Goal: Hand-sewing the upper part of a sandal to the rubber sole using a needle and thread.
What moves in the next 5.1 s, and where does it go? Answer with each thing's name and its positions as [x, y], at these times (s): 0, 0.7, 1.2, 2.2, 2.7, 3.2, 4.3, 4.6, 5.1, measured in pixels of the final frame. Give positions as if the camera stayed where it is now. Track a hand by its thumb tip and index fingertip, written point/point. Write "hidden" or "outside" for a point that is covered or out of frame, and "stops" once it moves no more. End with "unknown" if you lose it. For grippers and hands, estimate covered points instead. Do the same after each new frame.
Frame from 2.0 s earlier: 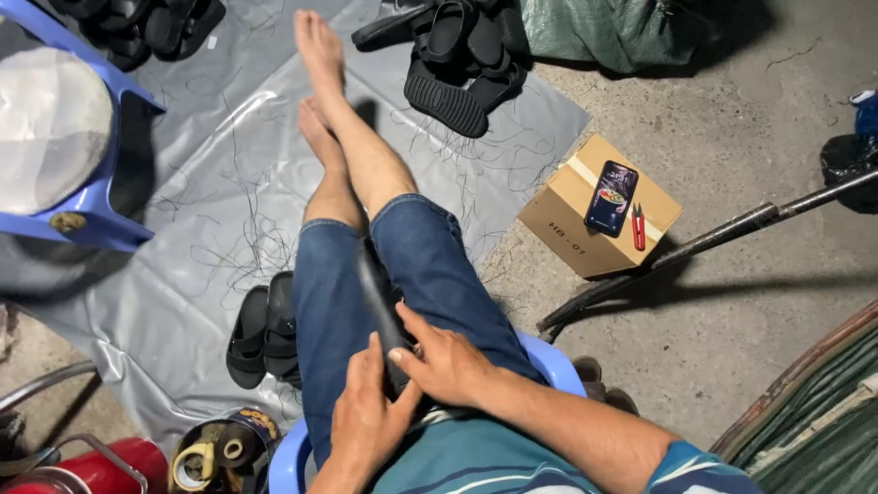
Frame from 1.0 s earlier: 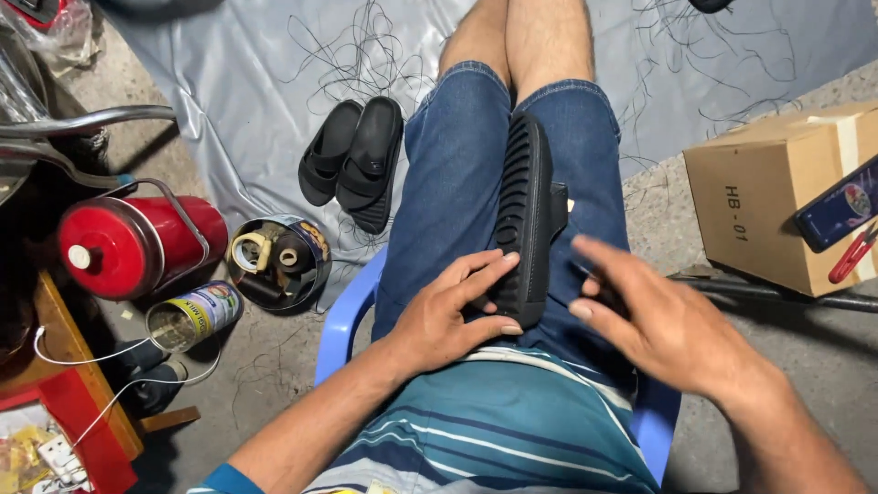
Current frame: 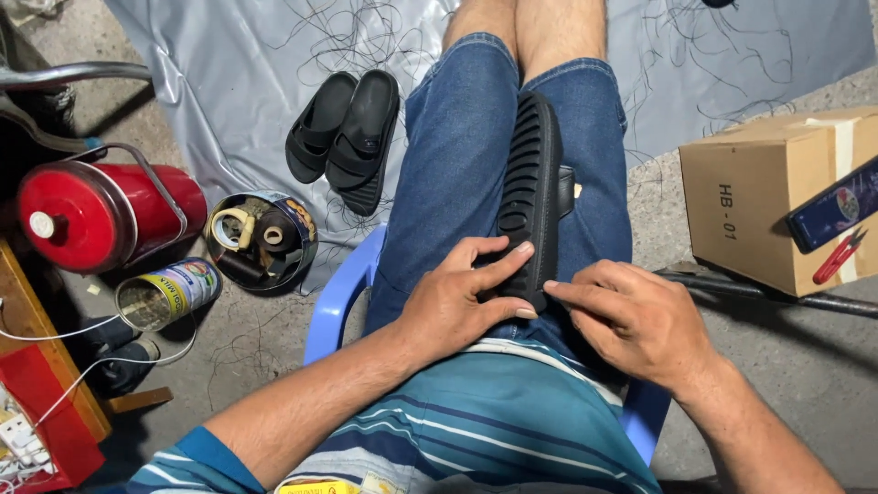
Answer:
sewing awl needle: [560, 292] [558, 312] [558, 312] [553, 306] hidden hidden hidden [650, 230] [558, 328]
left hand: [529, 309]/[527, 241] [513, 367]/[466, 216] [483, 293]/[494, 278] [501, 318]/[524, 291] [366, 287]/[387, 253] outside [531, 322]/[522, 222] [524, 316]/[520, 224] [520, 325]/[525, 239]
right hand: [571, 303]/[551, 292] [515, 311]/[507, 234] [573, 272]/[553, 262] [554, 327]/[534, 288] outside/[860, 257] [810, 138]/[825, 52] [699, 57]/[714, 4] [639, 261]/[652, 244] [549, 357]/[531, 334]

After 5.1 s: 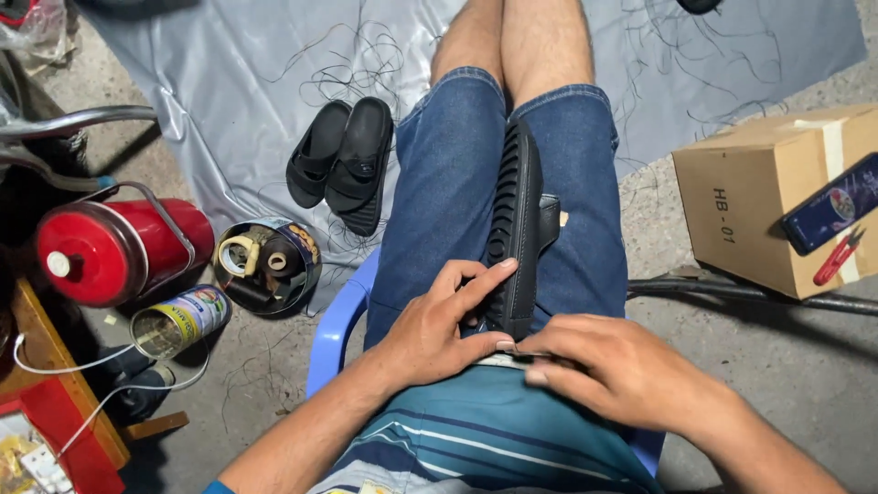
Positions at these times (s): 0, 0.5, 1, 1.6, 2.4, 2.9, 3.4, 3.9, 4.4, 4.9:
sewing awl needle: [530, 355] [535, 307] [537, 306] [527, 305] [531, 306] [581, 304] [546, 319] [578, 334] [573, 335] [568, 335]
black sewing thread: hidden hidden hidden hidden hidden [558, 304] [529, 315] [533, 324] [593, 306] [531, 330]
left hand: [507, 345]/[506, 262] [500, 330]/[510, 269] [509, 326]/[517, 270] [508, 329]/[505, 255] [495, 320]/[517, 294] [539, 328]/[547, 302] [507, 340]/[519, 334] [503, 332]/[513, 332] [502, 336]/[511, 332] [497, 337]/[509, 339]
right hand: [532, 378]/[516, 354] [577, 322]/[529, 301] [562, 342]/[532, 298] [538, 312]/[529, 302] [545, 330]/[525, 301] [626, 346]/[574, 299] [544, 326]/[546, 319] [547, 344]/[550, 342] [677, 321]/[615, 309] [556, 346]/[550, 304]

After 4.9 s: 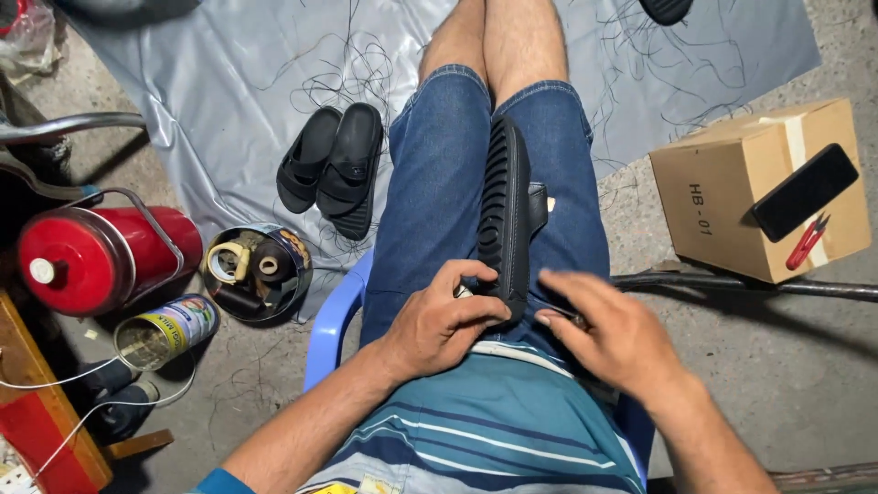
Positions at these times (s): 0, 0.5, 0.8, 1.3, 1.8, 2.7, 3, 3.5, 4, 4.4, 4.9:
black rubber sandal: [506, 220] [509, 223] [509, 220] [510, 213] [503, 215] [502, 208] [493, 211] [492, 220] [491, 233] [499, 231] [500, 233]
sewing awl needle: [560, 312] [545, 284] [541, 275] [539, 281] [530, 286] [520, 292] [508, 296] [507, 298] [515, 302] [514, 301] [556, 297]
black sewing thread: [525, 307] [517, 290] hidden hidden hidden hidden hidden hidden hidden hidden [531, 300]
left hand: [492, 315]/[505, 315] [492, 319]/[506, 311] [481, 346]/[489, 351] [471, 305]/[504, 272] [439, 265]/[444, 238] [494, 315]/[497, 252] [488, 322]/[487, 256] [479, 321]/[479, 262] [485, 337]/[500, 330] [469, 322]/[510, 278] [502, 331]/[511, 269]
right hand: [549, 323]/[542, 282] [533, 282]/[524, 272] [527, 267]/[519, 265] [523, 276]/[520, 266] [557, 301]/[518, 273] [547, 323]/[514, 282] [521, 300]/[509, 292] [519, 311]/[507, 294] [528, 316]/[510, 302] [535, 319]/[510, 300] [606, 329]/[550, 289]

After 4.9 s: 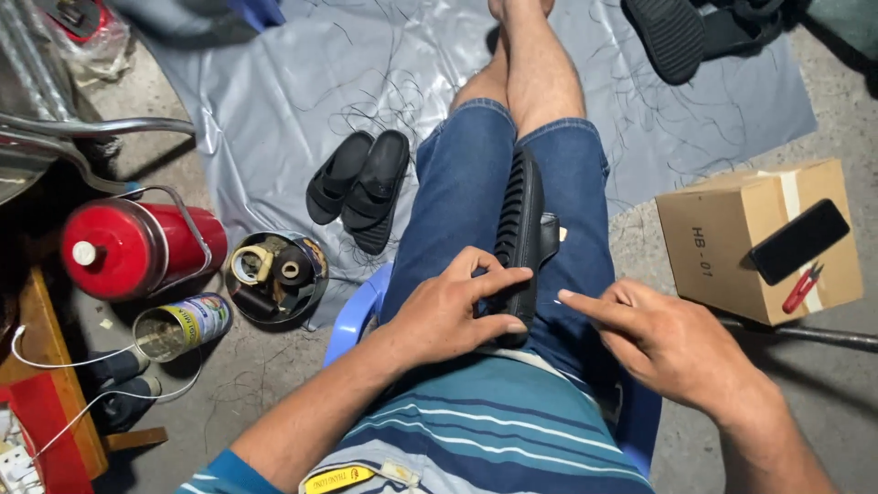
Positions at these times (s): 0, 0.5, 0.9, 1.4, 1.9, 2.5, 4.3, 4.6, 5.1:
black rubber sandal: [521, 240] [525, 234] [550, 227] [564, 229] [538, 233] [512, 235] [502, 272] [502, 272] [524, 282]
sewing awl needle: [568, 303] [571, 299] [560, 301] [564, 297] [568, 292] [543, 295] hidden [672, 354] [559, 398]
left hand: [517, 329]/[529, 274] [531, 304]/[537, 292] [538, 317]/[544, 308] [557, 319]/[563, 314] [519, 342]/[528, 344] [477, 313]/[501, 287] [197, 156]/[218, 136] [383, 379]/[390, 325] [514, 384]/[513, 297]
right hand: [612, 336]/[562, 295] [557, 309]/[542, 279] [558, 302]/[560, 308] outside [552, 287]/[544, 282] [524, 287]/[520, 281] outside [654, 359]/[651, 321] [543, 426]/[539, 371]

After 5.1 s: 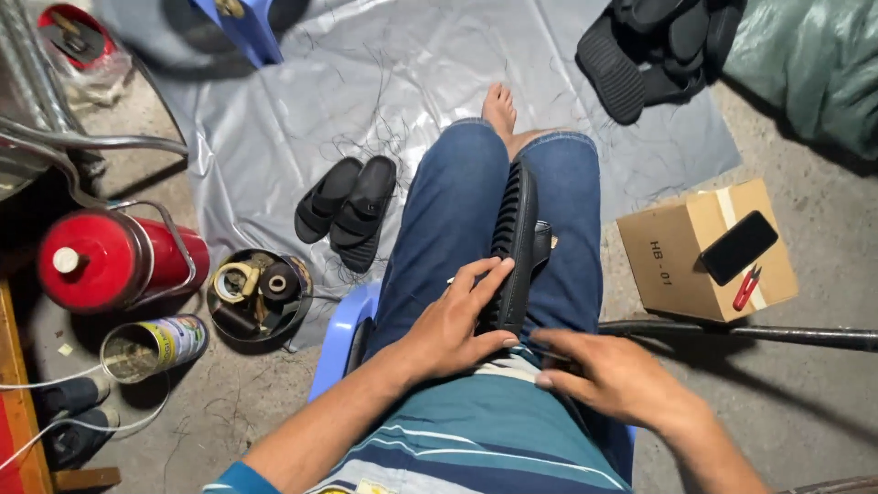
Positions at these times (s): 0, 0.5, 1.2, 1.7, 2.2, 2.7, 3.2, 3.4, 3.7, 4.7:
black rubber sandal: [516, 252] [510, 227] [508, 232] [500, 227] [502, 218] [504, 228] stops
sewing awl needle: [551, 357] [523, 291] [520, 297] [509, 290] [519, 300] [517, 304] [554, 290] [545, 293] [540, 299] [539, 290]
black sewing thread: hidden hidden hidden hidden hidden hidden [535, 289] [527, 293] [517, 295] hidden
left hand: [511, 342]/[508, 261] [506, 319]/[495, 285] [499, 318]/[496, 293] [493, 315]/[494, 293] [487, 311]/[498, 315] [475, 308]/[519, 277] [522, 300]/[523, 293] [516, 295]/[519, 296] [498, 308]/[497, 303] [463, 361]/[481, 374]
right hand: [539, 382]/[531, 337] [551, 307]/[519, 288] [542, 326]/[515, 290] [516, 298]/[505, 286] [534, 318]/[515, 290] [531, 329]/[514, 295] [593, 321]/[550, 282] [541, 318]/[534, 262] [531, 296]/[533, 309] [522, 280]/[524, 275]

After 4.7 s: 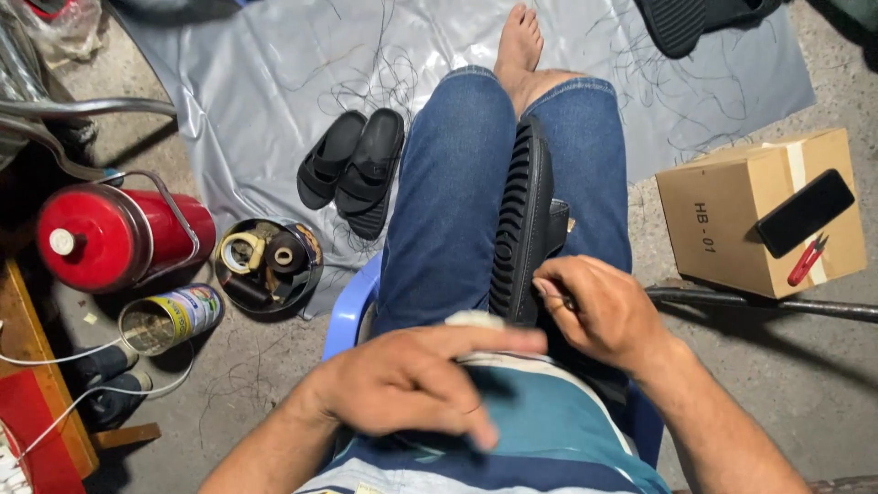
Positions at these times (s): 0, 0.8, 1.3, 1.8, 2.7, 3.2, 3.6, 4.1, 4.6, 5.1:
sewing awl needle: [564, 301] [541, 300] [540, 292] [532, 292] [534, 290] [542, 291] [583, 286] [561, 302] [570, 296] [579, 290]
black sewing thread: hidden hidden hidden hidden hidden hidden [564, 283] [540, 300] hidden hidden
left hand: [468, 423]/[490, 436] [392, 244]/[388, 234] [510, 316]/[514, 251] [510, 315]/[515, 253] [469, 336]/[478, 328] [493, 300]/[539, 265] [548, 319]/[558, 267] [524, 315]/[531, 307] [511, 329]/[520, 317] [487, 421]/[509, 428]
right hand: [543, 288]/[545, 281] [582, 322]/[543, 296] [581, 313]/[534, 288] [560, 325]/[529, 286] [552, 311]/[534, 288] [559, 319]/[535, 285] [627, 323]/[580, 280] [554, 304]/[548, 304] [837, 262]/[839, 276] [554, 283]/[554, 274]

